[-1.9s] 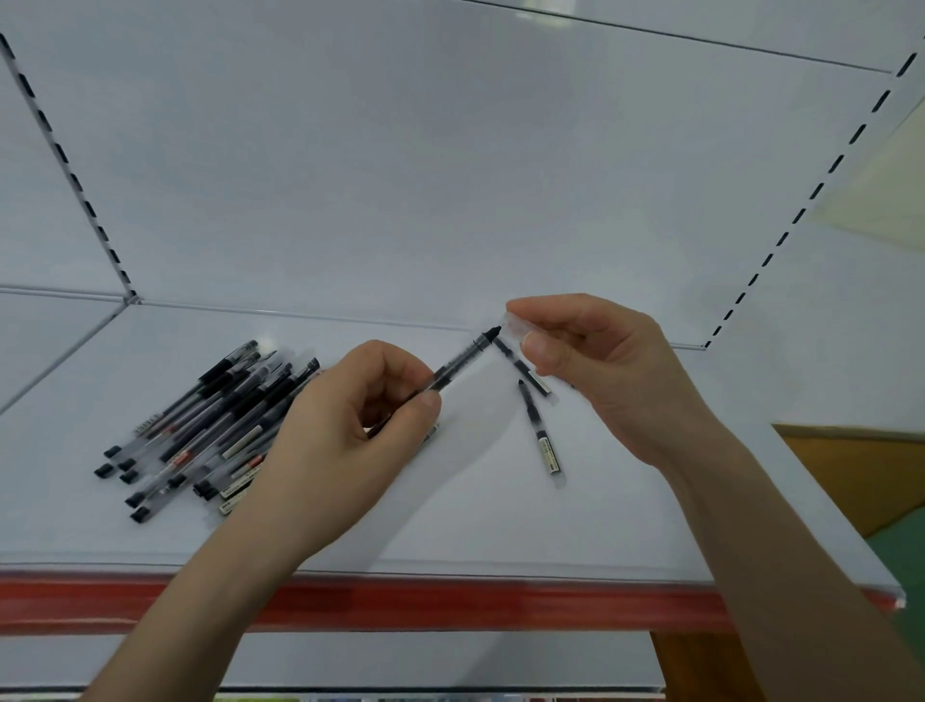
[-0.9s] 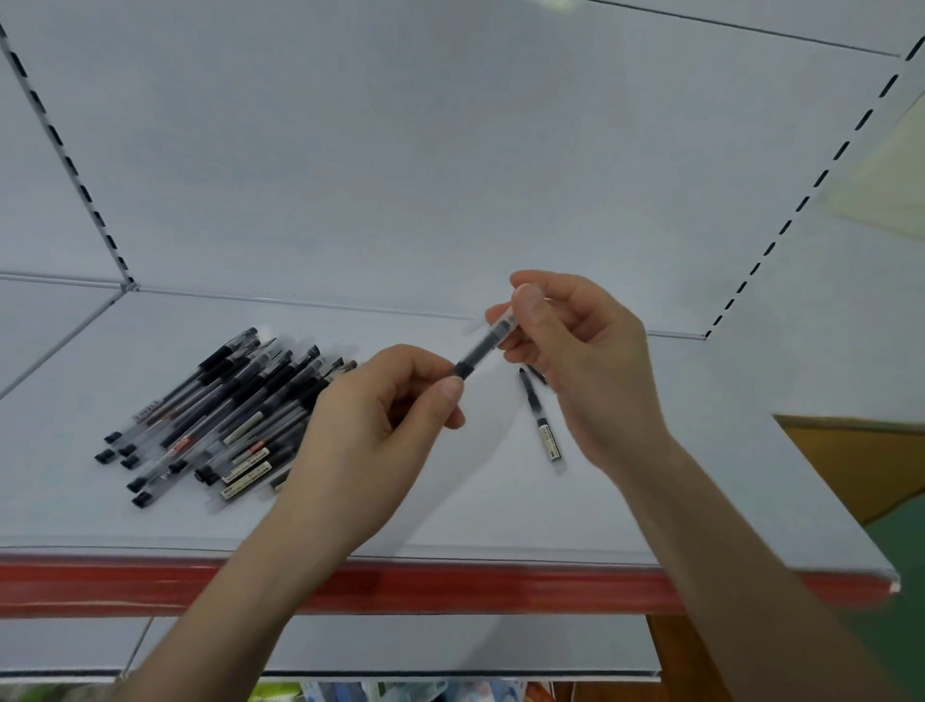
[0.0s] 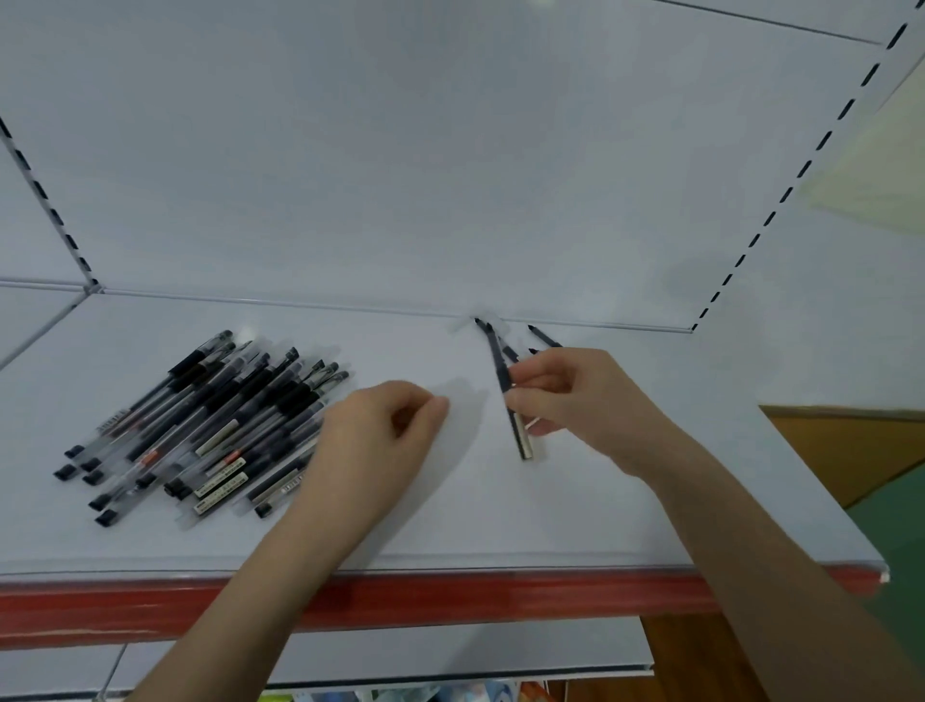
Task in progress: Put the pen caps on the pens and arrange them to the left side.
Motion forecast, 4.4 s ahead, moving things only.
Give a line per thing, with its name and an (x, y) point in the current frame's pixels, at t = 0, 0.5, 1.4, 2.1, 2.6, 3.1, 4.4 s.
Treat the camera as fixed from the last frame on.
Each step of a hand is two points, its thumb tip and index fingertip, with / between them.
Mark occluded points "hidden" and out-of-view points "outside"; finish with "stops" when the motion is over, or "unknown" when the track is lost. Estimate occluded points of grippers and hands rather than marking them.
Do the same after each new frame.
black gel pen: (407, 443) (385, 468) hidden hidden hidden hidden hidden
black gel pen with label: (510, 397) (375, 401) (404, 379) (424, 406) (396, 464) hidden hidden
black gel pen with label: (509, 352) (509, 352) (509, 352) (509, 352) (509, 352) (484, 361) (439, 387)
clear pen cap: (457, 398) (436, 415) hidden hidden hidden hidden hidden
clear pen cap: hidden (466, 318) (470, 278) (472, 337) (440, 429) hidden hidden
left hand: (440, 396)/(442, 424) (376, 360)/(388, 379) (426, 359)/(441, 364) (436, 408)/(455, 397) (395, 480)/(398, 470) (434, 370)/(436, 372) (441, 381)/(461, 372)
right hand: (506, 399)/(505, 382) (477, 315)/(465, 308) (477, 268)/(476, 232) (482, 316)/(479, 306) (536, 347)/(535, 352) (500, 388)/(495, 387) (515, 280)/(508, 244)

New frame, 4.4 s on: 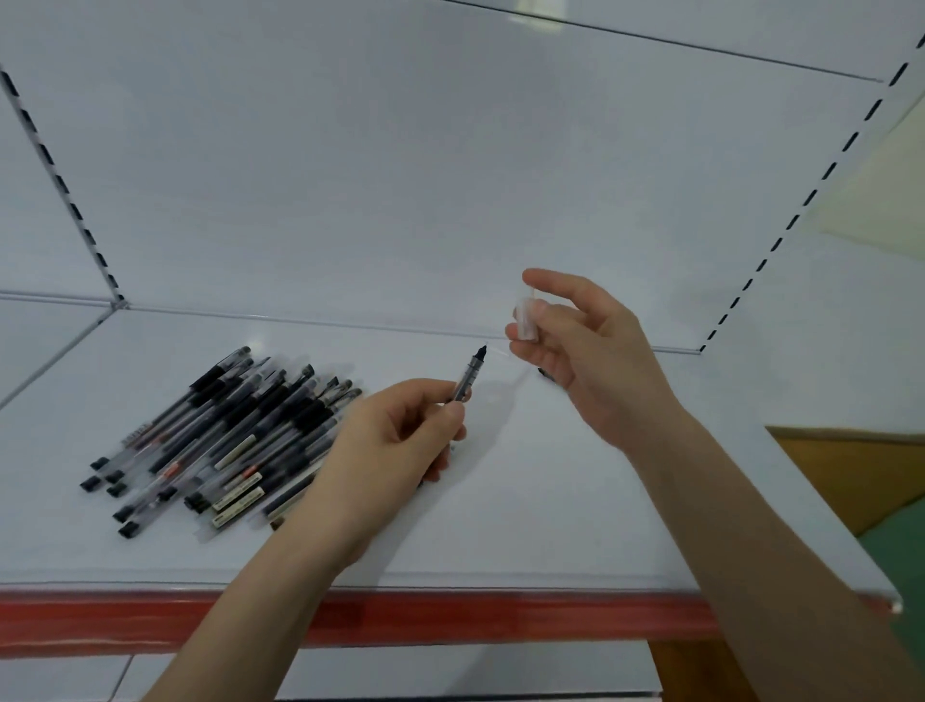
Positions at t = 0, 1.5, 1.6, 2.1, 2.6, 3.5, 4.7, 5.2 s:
black gel pen with label: (452, 408) (440, 414) (439, 416) (430, 468) hidden hidden hidden hidden
black gel pen with label: hidden hidden hidden (576, 391) (543, 399) (397, 396) (477, 427) (470, 471)
clear pen cap: (526, 318) (494, 356) (491, 361) (472, 438) hidden hidden hidden hidden
clear pen cap: hidden hidden hidden hidden hidden (487, 340) (520, 382) (508, 443)
left hand: (455, 402)/(474, 394) (438, 419)/(456, 410) (442, 419)/(465, 419) (437, 472)/(434, 476) (455, 417)/(458, 422) (406, 391)/(424, 372) (480, 430)/(502, 416) (444, 490)/(438, 494)
right hand: (527, 306)/(521, 271) (502, 332)/(487, 330) (506, 334)/(485, 335) (566, 384)/(557, 384) (537, 392)/(533, 401) (485, 333)/(480, 340) (538, 359)/(520, 356) (575, 375)/(582, 360)

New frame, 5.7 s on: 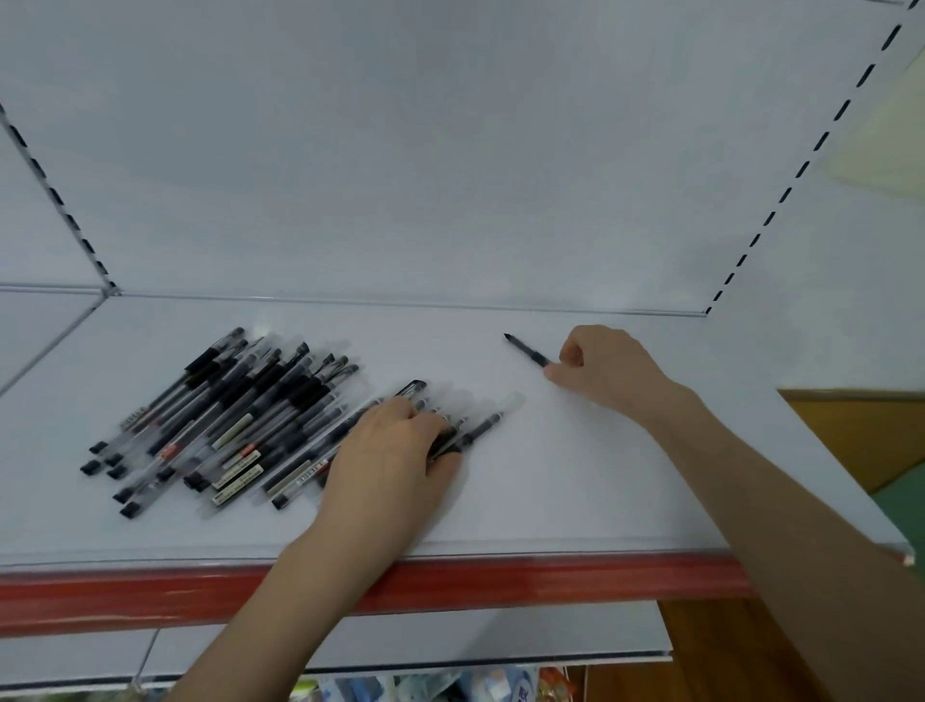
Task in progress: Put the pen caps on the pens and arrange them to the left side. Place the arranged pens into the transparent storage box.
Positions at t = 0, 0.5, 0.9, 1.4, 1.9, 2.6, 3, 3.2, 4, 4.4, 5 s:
black gel pen with label: (462, 441) (462, 441) (462, 441) (462, 441) (462, 441) (462, 441) (462, 441) (462, 441) (428, 412) (460, 400) (435, 292)
black gel pen: (545, 362) (562, 363) (580, 370) (546, 278) (428, 312) (422, 349) (428, 372) (428, 398) hidden hidden hidden
clear pen cap: hidden hidden hidden (643, 303) (534, 268) (506, 292) (492, 322) (485, 349) hidden hidden hidden
bunch of black gel pens: hidden hidden hidden hidden hidden hidden hidden hidden (379, 418) (371, 411) (345, 341)
left hand: (452, 442)/(440, 434) (500, 352)/(480, 376) (598, 352)/(551, 355) (535, 285)/(532, 296) (435, 322)/(430, 336) (435, 359)/(423, 368) (433, 371)/(423, 389) (425, 403)/(422, 420) (406, 428)/(372, 410) (360, 409)/(370, 391) (390, 340)/(398, 340)
right hand: (552, 366)/(567, 367) (617, 314)/(613, 329) (681, 371)/(668, 362) (647, 304)/(641, 294) (531, 282)/(527, 264) (523, 284)/(507, 261) (504, 305)/(492, 305) (494, 330)/(480, 331) (424, 404)/(466, 408) (455, 396)/(473, 383) (427, 287)/(422, 288)

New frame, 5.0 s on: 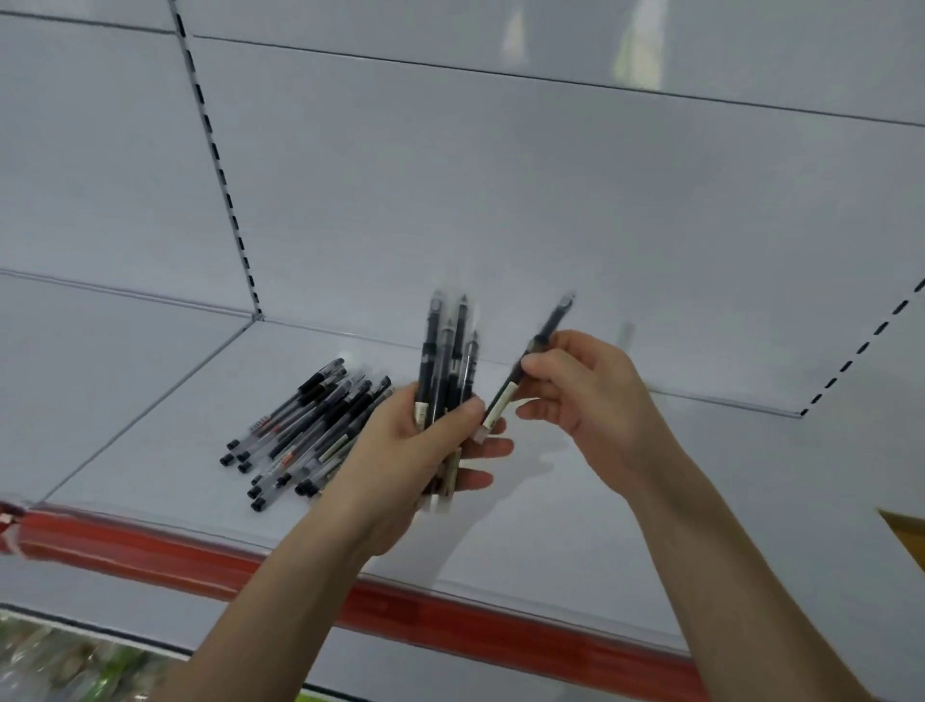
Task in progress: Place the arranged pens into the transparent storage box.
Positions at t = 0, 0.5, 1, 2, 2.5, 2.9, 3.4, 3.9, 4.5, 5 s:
black gel pen with label: (526, 365) (343, 366) outside outside outside outside outside hidden hidden hidden
bunch of black gel pens: (444, 394) (187, 430) outside outside outside outside outside outside outside outside
left hand: (481, 399)/(486, 398) (232, 426)/(255, 432) outside outside outside outside outside outside outside outside
right hand: (518, 357)/(514, 358) (353, 317)/(361, 301) outside outside outside outside outside outside outside outside

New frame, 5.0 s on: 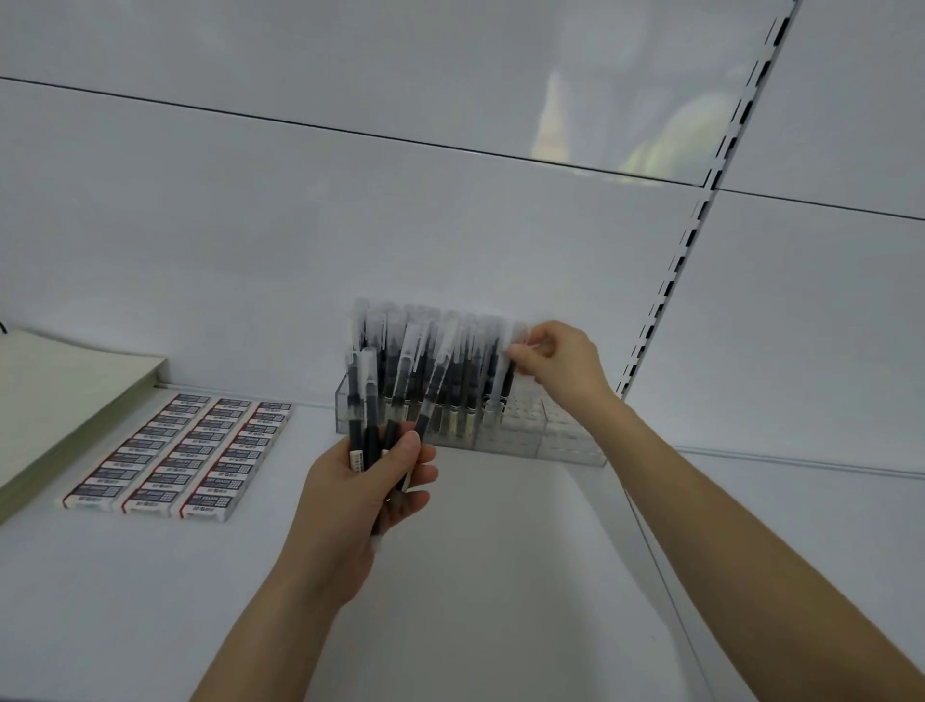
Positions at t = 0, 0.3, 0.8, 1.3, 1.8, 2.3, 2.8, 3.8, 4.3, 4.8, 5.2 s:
bunch of black gel pens: (392, 423) (435, 422) (406, 424) (392, 427) (447, 433) (405, 430) (425, 429) hidden hidden hidden hidden
black gel pen: hidden (486, 400) (543, 347) (524, 377) hidden hidden hidden hidden hidden hidden hidden
black gel pen: hidden hidden hidden hidden (531, 390) (549, 358) (540, 382) hidden hidden hidden hidden
black gel pen: hidden hidden hidden hidden hidden hidden hidden (516, 356) (520, 361) (516, 356) (495, 376)
black gel pen with label: hidden hidden hidden hidden hidden hidden hidden (516, 615) (516, 615) (490, 584) (425, 494)
left hand: (414, 434)/(420, 425) (471, 431)/(477, 420) (427, 428)/(440, 426) (428, 439)/(437, 434) (481, 430)/(490, 435) (427, 446)/(445, 457) (446, 446)/(464, 432) (517, 552)/(463, 511) (536, 582)/(492, 557) (496, 562)/(478, 562) (418, 497)/(412, 503)
right hand: (510, 344)/(518, 343) (505, 351)/(501, 357) (565, 309)/(555, 314) (533, 351)/(529, 362) (578, 320)/(579, 325) (559, 306)/(559, 302) (569, 335)/(560, 342) (546, 294)/(542, 288) (553, 305)/(549, 300) (538, 309)/(531, 302) (506, 331)/(506, 335)

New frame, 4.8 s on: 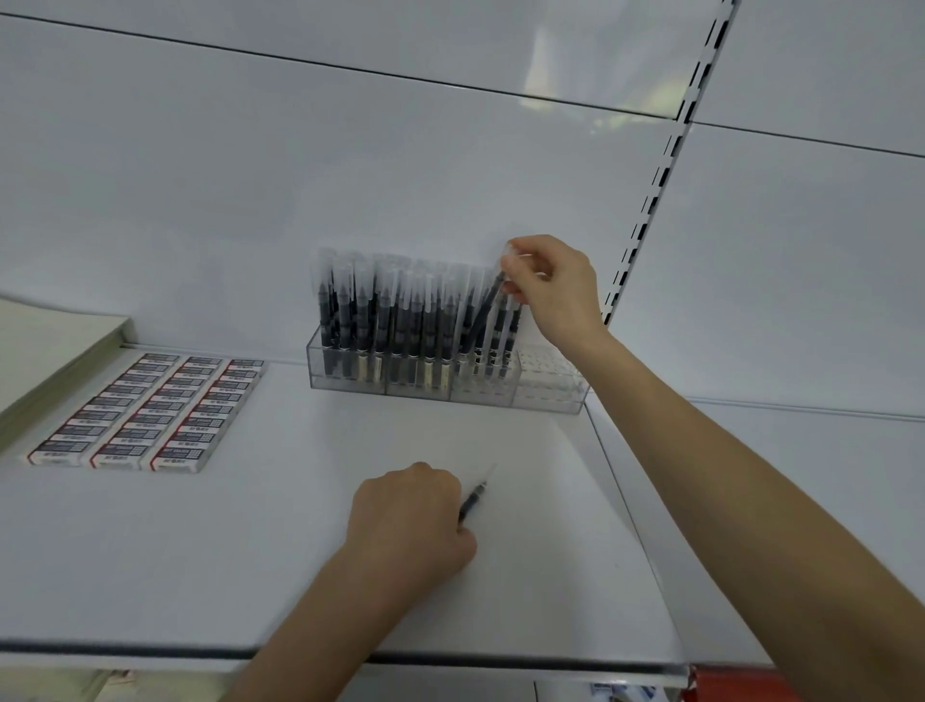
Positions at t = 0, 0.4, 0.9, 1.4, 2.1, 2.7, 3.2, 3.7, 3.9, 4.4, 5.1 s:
black gel pen: (487, 304) (467, 325) hidden hidden hidden hidden hidden hidden hidden hidden hidden
black gel pen with label: (458, 518) (393, 436) (433, 380) (528, 301) (490, 297) (492, 329) hidden hidden hidden hidden hidden
left hand: (467, 501)/(449, 501) (388, 442)/(383, 448) (424, 395)/(429, 398) (435, 483)/(411, 426) (418, 493)/(408, 427) (424, 483)/(408, 442) (556, 546)/(524, 529) outside outside outside outside
right hand: (508, 254)/(501, 248) (477, 278)/(477, 283) (485, 314)/(475, 325) (542, 248)/(555, 232) (494, 247)/(498, 237) (509, 321)/(518, 310) (790, 473)/(804, 458) outside outside outside outside

